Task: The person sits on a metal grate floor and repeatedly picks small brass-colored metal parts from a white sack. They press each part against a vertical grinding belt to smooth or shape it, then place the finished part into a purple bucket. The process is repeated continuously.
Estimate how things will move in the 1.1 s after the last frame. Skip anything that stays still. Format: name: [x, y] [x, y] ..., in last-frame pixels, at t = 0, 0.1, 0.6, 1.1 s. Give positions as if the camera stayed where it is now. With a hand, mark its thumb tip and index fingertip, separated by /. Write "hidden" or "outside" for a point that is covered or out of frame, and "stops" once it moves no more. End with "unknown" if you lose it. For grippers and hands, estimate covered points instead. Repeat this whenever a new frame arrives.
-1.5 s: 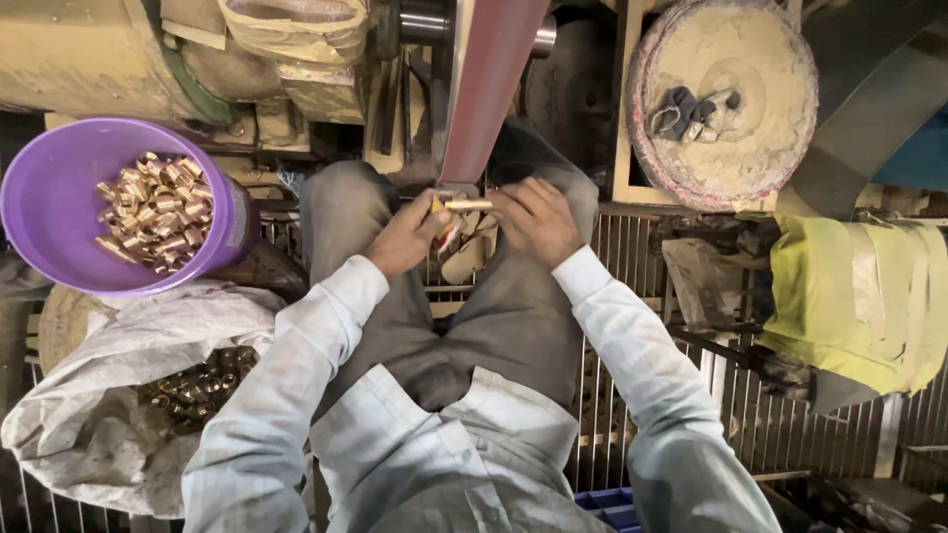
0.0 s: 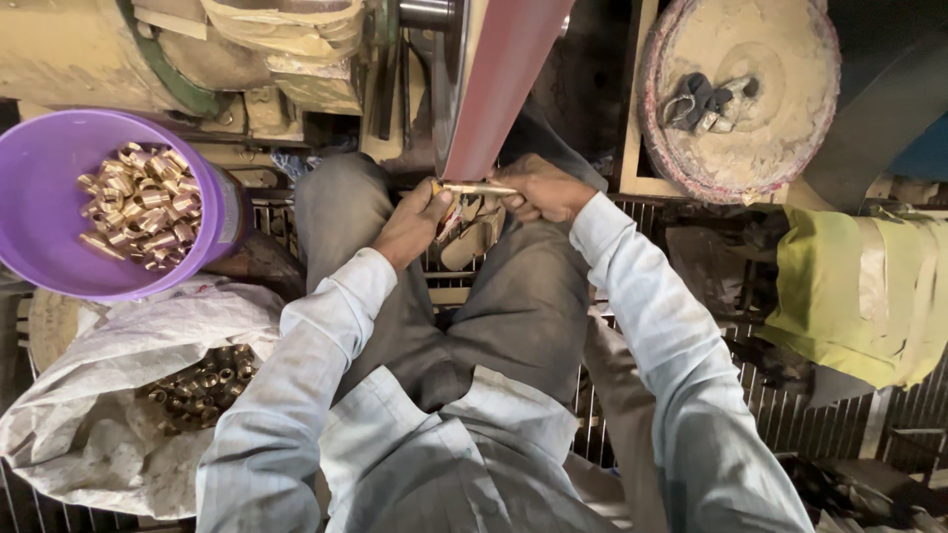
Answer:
right hand: [489, 176]/[493, 205] [489, 175]/[488, 209] [491, 200]/[489, 180] [481, 179]/[490, 201]

